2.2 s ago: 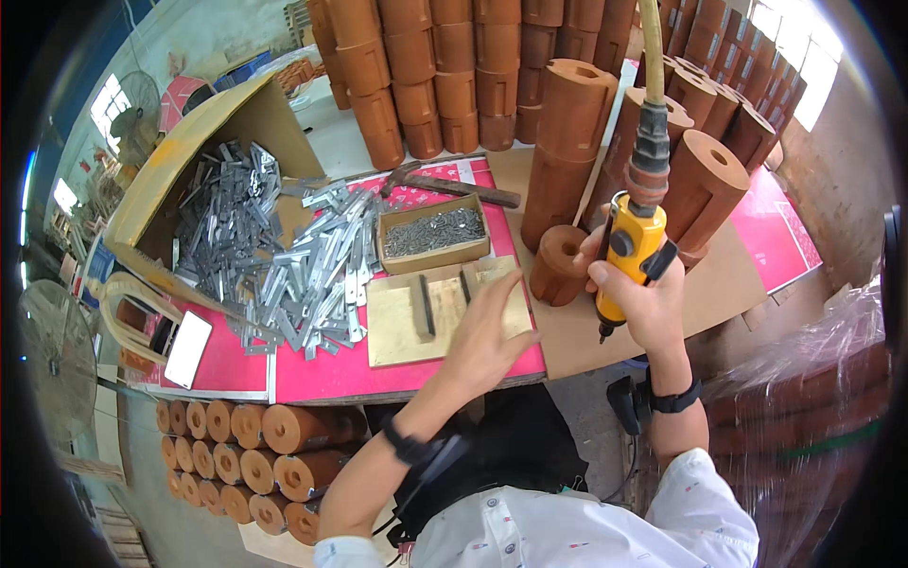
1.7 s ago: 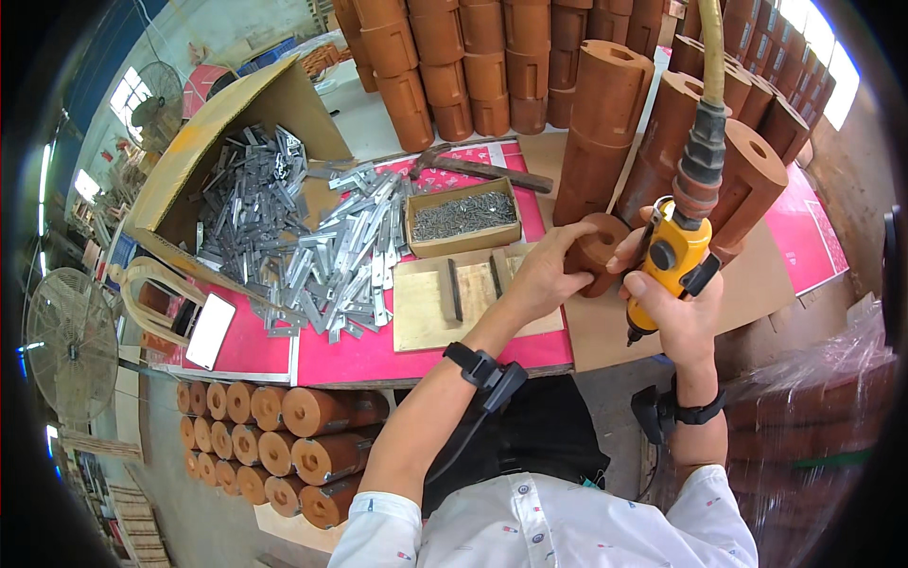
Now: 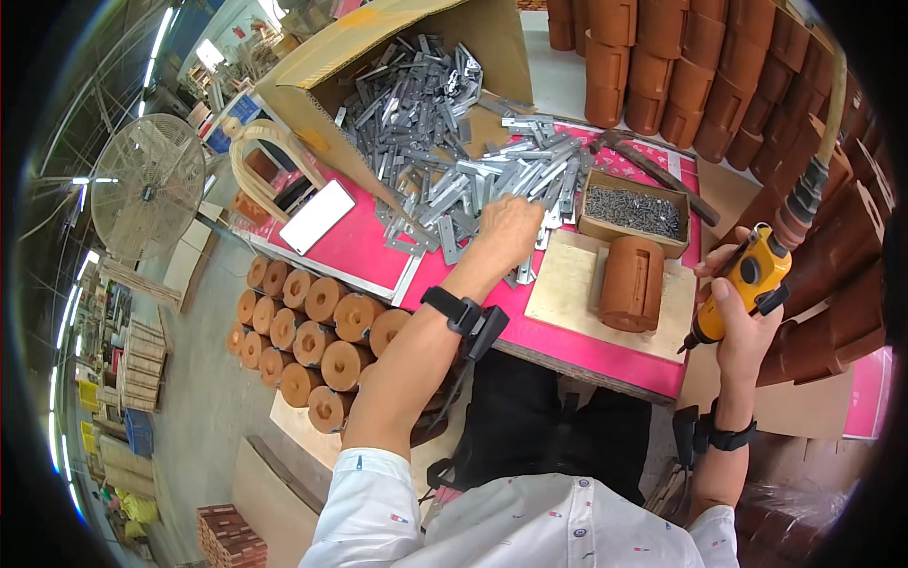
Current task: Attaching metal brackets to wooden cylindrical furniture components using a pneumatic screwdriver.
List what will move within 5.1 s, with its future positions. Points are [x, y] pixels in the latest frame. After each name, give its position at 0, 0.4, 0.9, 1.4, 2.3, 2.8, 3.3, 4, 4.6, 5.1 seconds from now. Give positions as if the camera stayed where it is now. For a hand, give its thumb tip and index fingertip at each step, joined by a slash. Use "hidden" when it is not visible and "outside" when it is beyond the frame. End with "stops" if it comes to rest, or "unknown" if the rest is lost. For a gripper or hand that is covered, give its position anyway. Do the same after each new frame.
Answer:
yellow pneumatic screwdriver: [746, 280] [755, 281] [755, 279] [749, 275] [745, 273] [762, 282] [777, 272] [746, 241] [741, 234] [749, 186]
brown wooden cylinder: [631, 284] [631, 284] [631, 284] [631, 284] [652, 278] [657, 315] [643, 290] stops
metal bracket: hidden [635, 243] [653, 299] [632, 292] [655, 280] [660, 315] [651, 284] stops
left hand: [525, 222]/[527, 217] [631, 285]/[635, 274] [628, 336]/[631, 327] [629, 345]/[632, 329] [630, 329]/[633, 292] [664, 325]/[667, 281] [662, 319]/[678, 257] [621, 229]/[624, 218] [622, 214]/[623, 210] [627, 247]/[631, 227]
right hand: [717, 281]/[737, 231] [720, 280]/[735, 240] [719, 283]/[738, 241] [723, 274]/[740, 227] [706, 272]/[726, 238] [766, 255]/[765, 246] [750, 250]/[750, 245] [710, 246]/[729, 204] [708, 234]/[724, 196] [710, 181]/[724, 156]

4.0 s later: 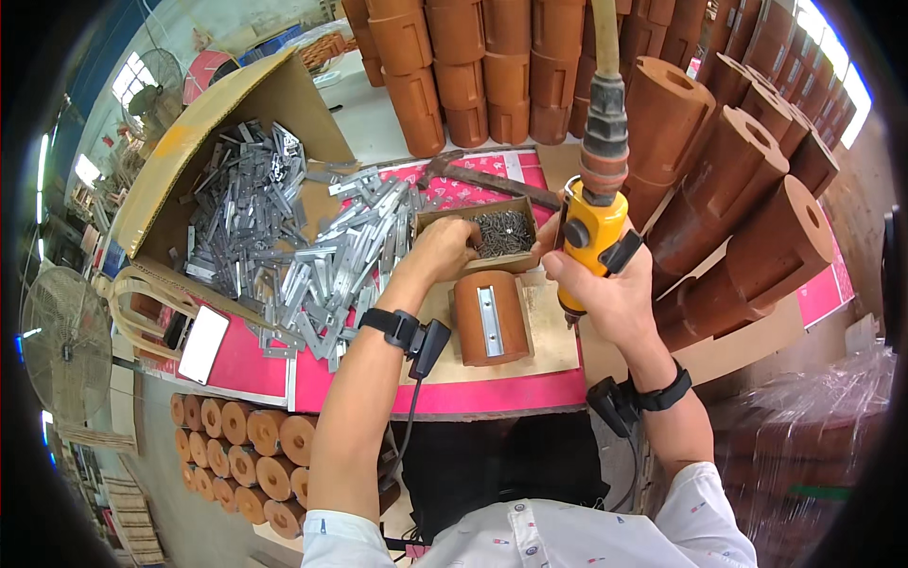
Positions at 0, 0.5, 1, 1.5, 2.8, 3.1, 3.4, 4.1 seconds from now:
yellow pneumatic screwdriver: [589, 239] [578, 236] [563, 187] [510, 171] [484, 169] [483, 171] [482, 177] [482, 180]
small screw: hidden hidden [473, 272] [490, 300] [486, 294] [486, 296] [485, 298] hidden
left hand: [474, 254]/[473, 241] [468, 240]/[469, 235] [471, 283]/[469, 261] [484, 311]/[478, 277] [477, 303]/[475, 281] [478, 303]/[476, 283] [479, 304]/[476, 283] [514, 366]/[461, 263]
right hand: [544, 263]/[557, 205] [535, 255]/[545, 202] [507, 207]/[523, 165] [451, 192]/[472, 156] [430, 200]/[461, 138] [429, 204]/[463, 139] [429, 210]/[462, 140] [427, 223]/[456, 148]

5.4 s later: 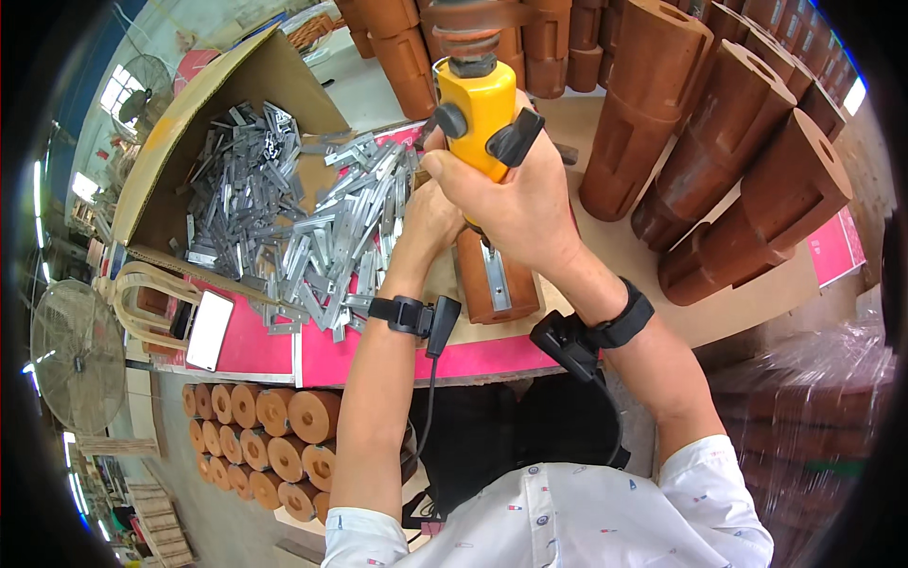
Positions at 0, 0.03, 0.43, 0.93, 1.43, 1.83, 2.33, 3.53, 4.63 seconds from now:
yellow pneumatic screwdriver: [475, 125] [476, 126] [471, 126] [494, 110] [510, 131] [495, 142] [484, 142] [462, 141] [476, 152]
small screw: hidden hidden hidden [467, 282] [493, 287] [493, 283] [496, 278] hidden hidden
left hand: [466, 185]/[466, 172] [467, 185]/[466, 172] [456, 178]/[448, 175] [459, 293]/[460, 276] [489, 298]/[477, 264] [489, 294]/[480, 266] [490, 288]/[486, 268] [493, 307]/[481, 268] [515, 322]/[465, 228]
right hand: [432, 166]/[450, 112] [435, 163]/[449, 120] [425, 164]/[450, 94] [430, 139]/[450, 97] [441, 159]/[442, 131] [424, 179]/[448, 129] [422, 181]/[445, 116] [417, 192]/[449, 107] [426, 200]/[445, 151]

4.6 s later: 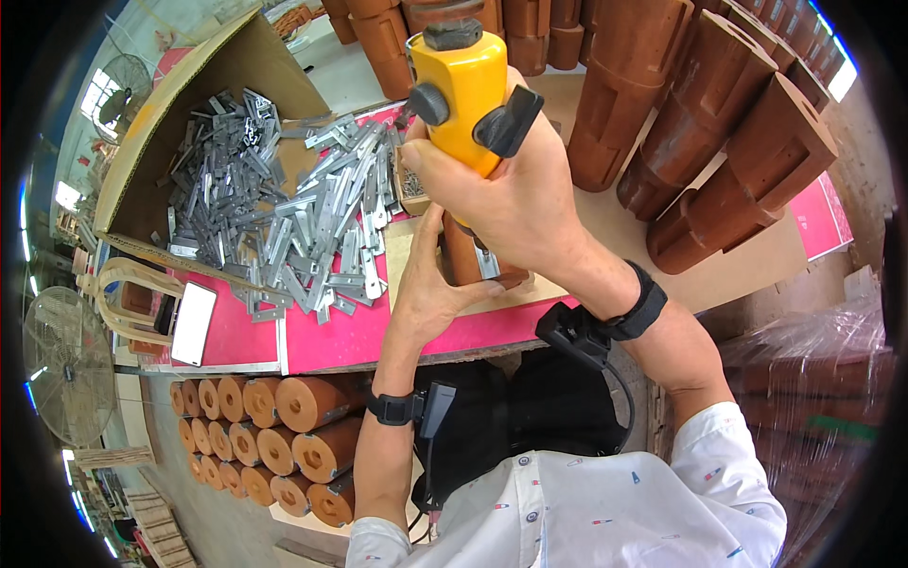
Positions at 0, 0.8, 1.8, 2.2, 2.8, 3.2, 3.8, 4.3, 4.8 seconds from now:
yellow pneumatic screwdriver: [463, 108] [515, 76] [565, 122] [574, 126] [580, 127] [567, 130] [561, 120] [557, 112] [562, 103]
left hand: [504, 293]/[449, 200] [511, 293]/[498, 202] [477, 292]/[454, 197] [461, 284]/[434, 202] [349, 236]/[340, 227] [468, 290]/[481, 269] [489, 284]/[483, 226] [436, 180]/[433, 152] [460, 180]/[458, 174]
right hand: [412, 157]/[431, 108] [450, 127]/[471, 49] [509, 142]/[519, 91] [520, 147]/[531, 106] [527, 151]/[535, 95] [515, 156]/[523, 99] unknown

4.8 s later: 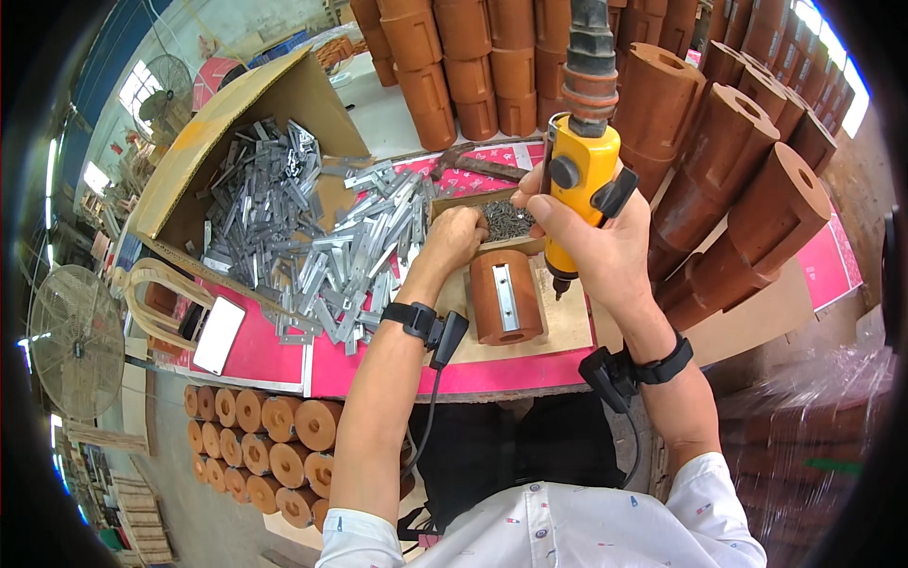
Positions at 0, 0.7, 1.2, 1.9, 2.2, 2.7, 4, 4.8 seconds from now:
yellow pneumatic screwdriver: [579, 185] [581, 184] [565, 153] [516, 141] [515, 144] [500, 139] [496, 155] [496, 163]
small screw: hidden hidden [474, 243] [499, 280] [501, 279] [498, 273] hidden hidden
left hand: [484, 235]/[483, 228] [488, 225]/[480, 227] [462, 254]/[467, 236] [494, 291]/[486, 250] [495, 290]/[489, 252] [491, 281]/[486, 252] [520, 346]/[485, 250] [522, 346]/[476, 240]
right hand: [529, 205]/[540, 154] [533, 203]/[545, 162] [512, 169]/[524, 134] [462, 164]/[481, 133] [461, 165]/[481, 133] [449, 166]/[471, 118] [449, 187]/[474, 123] [450, 201]/[474, 140]

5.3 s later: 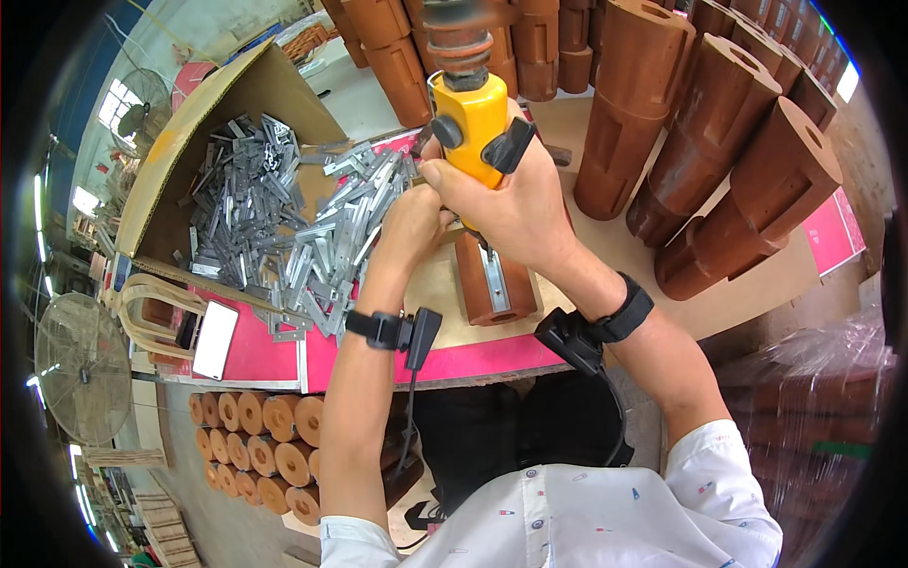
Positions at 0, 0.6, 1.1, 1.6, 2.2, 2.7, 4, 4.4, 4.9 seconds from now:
yellow pneumatic screwdriver: [471, 135] [484, 133] [486, 123] [527, 121] [503, 141] [484, 143] [473, 136] [471, 142] [469, 146]
left hand: [452, 208]/[451, 195] [473, 199]/[473, 186] [438, 231]/[438, 230] [486, 293]/[488, 269] [494, 293]/[489, 255] [491, 292]/[487, 267] [495, 288]/[489, 268] [494, 293]/[488, 268] [507, 321]/[479, 240]
right hand: [424, 177]/[445, 105] [444, 160]/[461, 118] [437, 153]/[459, 96] [454, 158]/[474, 118] [435, 181]/[458, 124] [423, 189]/[448, 112] [424, 187]/[450, 109] [427, 191]/[453, 121] [422, 201]/[452, 121]

